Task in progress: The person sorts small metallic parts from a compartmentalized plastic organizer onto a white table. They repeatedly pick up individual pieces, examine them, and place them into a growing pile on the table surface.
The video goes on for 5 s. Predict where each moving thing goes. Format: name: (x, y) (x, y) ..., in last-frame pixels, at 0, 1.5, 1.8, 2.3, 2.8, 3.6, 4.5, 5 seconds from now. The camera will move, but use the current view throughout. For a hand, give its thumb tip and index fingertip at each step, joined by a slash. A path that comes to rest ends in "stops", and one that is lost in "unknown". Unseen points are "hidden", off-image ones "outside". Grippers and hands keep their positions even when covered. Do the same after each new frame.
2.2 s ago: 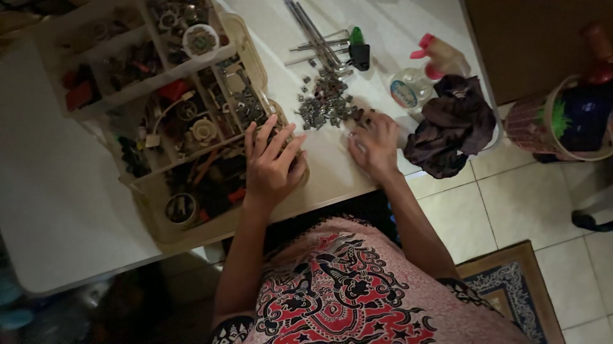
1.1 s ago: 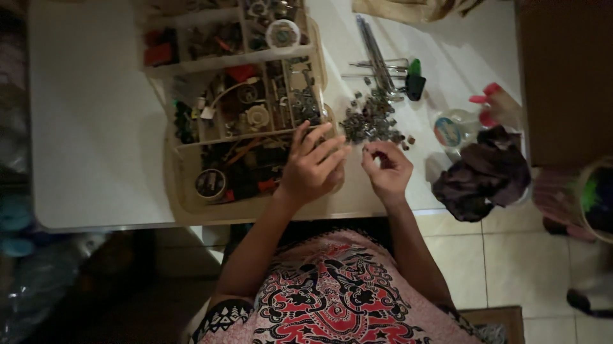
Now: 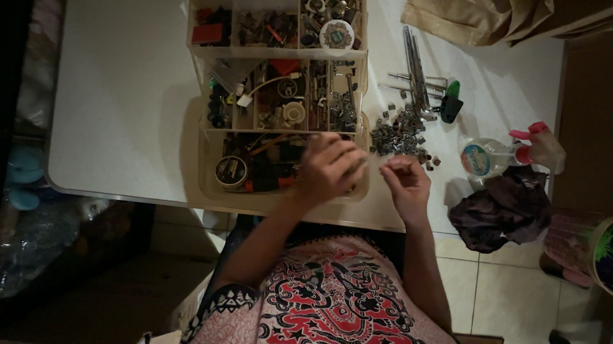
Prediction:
left hand: (366, 163)/(361, 154) (344, 140)/(346, 111) (343, 140)/(343, 108) (337, 139)/(340, 115) (335, 143)/(340, 121) (337, 138)/(332, 114) (335, 137)/(336, 116) (363, 152)/(362, 138)

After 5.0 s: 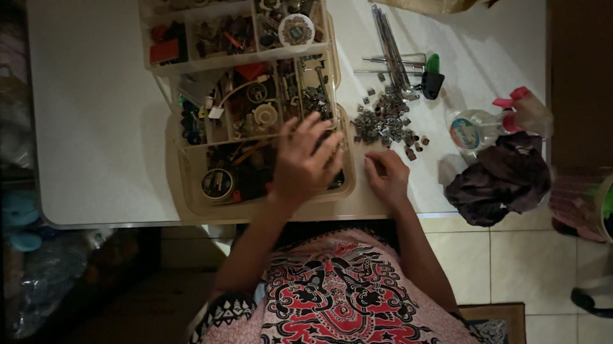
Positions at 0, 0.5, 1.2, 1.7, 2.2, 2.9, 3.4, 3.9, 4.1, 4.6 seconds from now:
small metal part: hidden hidden hidden (389, 145) (381, 153) (364, 161) (312, 122) (313, 125) stops
left hand: (340, 148)/(337, 134) (358, 169)/(356, 146) (357, 168)/(355, 145) (357, 168)/(355, 146) (356, 162)/(357, 151) (352, 170)/(355, 159) (307, 128)/(307, 121) stops
right hand: (369, 160)/(369, 155) (389, 162)/(396, 161) (386, 150)/(395, 143) (389, 149)/(391, 144) (387, 152)/(386, 149) (370, 162)/(376, 155) (369, 156)/(372, 146) (366, 156)/(367, 146) stops

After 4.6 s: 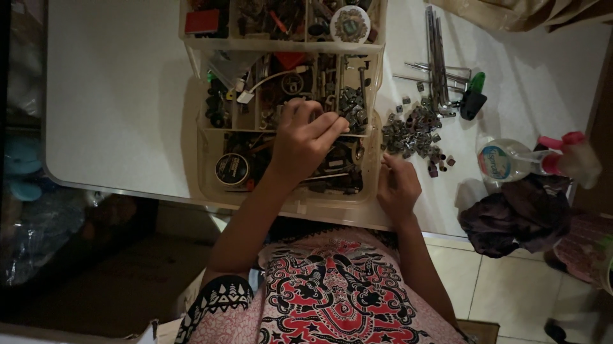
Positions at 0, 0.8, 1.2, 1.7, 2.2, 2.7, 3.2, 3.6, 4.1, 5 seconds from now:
left hand: (340, 128)/(341, 120) (354, 131)/(346, 120) (349, 131)/(345, 124) (353, 138)/(350, 131) (368, 162)/(373, 137) (363, 166)/(368, 140) (362, 165)/(368, 142) (360, 163)/(367, 143) (362, 162)/(367, 144) (368, 162)/(373, 148)
right hand: (385, 164)/(386, 155) (384, 165)/(384, 154) (385, 166)/(385, 157) (384, 170)/(386, 159) (383, 167)/(384, 158) (385, 160)/(400, 142) (395, 156)/(403, 148) (400, 157)/(401, 153) (395, 158)/(400, 157) (405, 159)/(406, 159)

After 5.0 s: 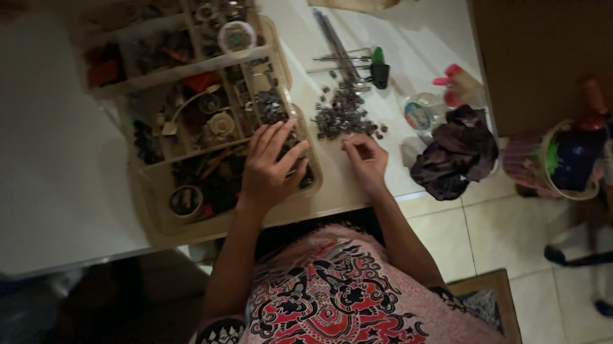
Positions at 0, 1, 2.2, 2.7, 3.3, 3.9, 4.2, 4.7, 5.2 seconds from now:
small metal part: (344, 144) (319, 158) hidden hidden hidden hidden hidden hidden hidden
left hand: (303, 156)/(302, 142) (302, 165)/(302, 157) (267, 143)/(269, 125) (290, 144)/(276, 124) (299, 143)/(279, 111) (300, 139)/(277, 111) (315, 156)/(303, 129) (321, 163)/(314, 138) (323, 165)/(316, 140)
right hand: (347, 144)/(348, 144) (328, 163)/(330, 153) (337, 152)/(336, 144) (335, 154)/(334, 145) (335, 154)/(334, 146) (336, 153)/(334, 146) (335, 152)/(333, 144) (341, 146)/(345, 129) (343, 133)/(345, 121)

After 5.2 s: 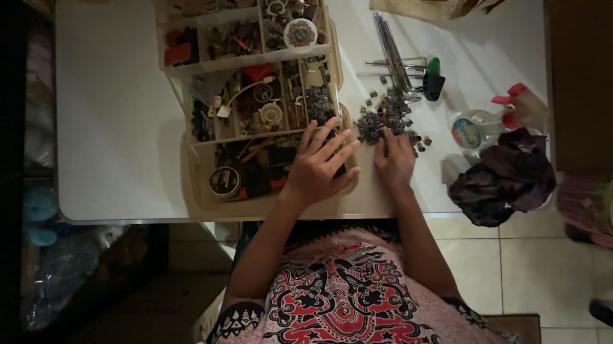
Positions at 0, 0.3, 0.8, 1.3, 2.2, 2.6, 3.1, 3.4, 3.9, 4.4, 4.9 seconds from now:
small metal part: hidden hidden hidden hidden (381, 140) (377, 145) (362, 156) (359, 158) (337, 140) (317, 132) hidden
left hand: (358, 168)/(355, 143) (357, 167)/(355, 142) (357, 166)/(355, 143) (357, 166)/(356, 143) (355, 166)/(354, 144) (354, 166)/(355, 147) (353, 166)/(357, 157) (350, 166)/(353, 159) (334, 145)/(333, 139) (316, 133)/(313, 129) (296, 139)/(314, 130)
right hand: (381, 141)/(385, 129) (380, 140)/(383, 135) (380, 142)/(382, 138) (376, 142)/(382, 132) (382, 144)/(390, 127) (377, 149)/(387, 137) (363, 162)/(373, 145) (362, 165)/(373, 146) (371, 157)/(379, 142) (379, 154)/(381, 144) (381, 153)/(385, 139)

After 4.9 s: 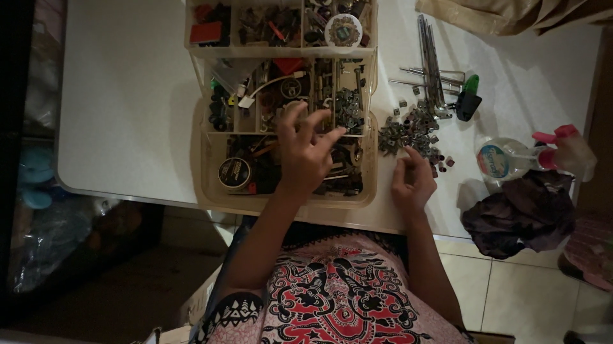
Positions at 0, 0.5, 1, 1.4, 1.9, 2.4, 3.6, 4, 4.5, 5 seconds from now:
small metal part: hidden hidden hidden hidden hidden (391, 165) (361, 145) (350, 135) (349, 129) (358, 127)
left hand: (320, 135)/(341, 128) (339, 146)/(348, 139) (345, 151)/(351, 143) (342, 150)/(351, 142) (344, 149)/(352, 143) (344, 149)/(353, 143) (356, 150)/(355, 141) (344, 134)/(343, 128) (346, 132)/(344, 123) (350, 135)/(356, 121)
right hand: (401, 161)/(408, 148) (388, 157)/(394, 144) (383, 155)/(390, 145) (375, 160)/(374, 143) (383, 158)/(397, 146) (396, 170)/(402, 163) (371, 146)/(368, 138) (384, 152)/(394, 137) (389, 169)/(397, 152) (391, 168)/(398, 152)

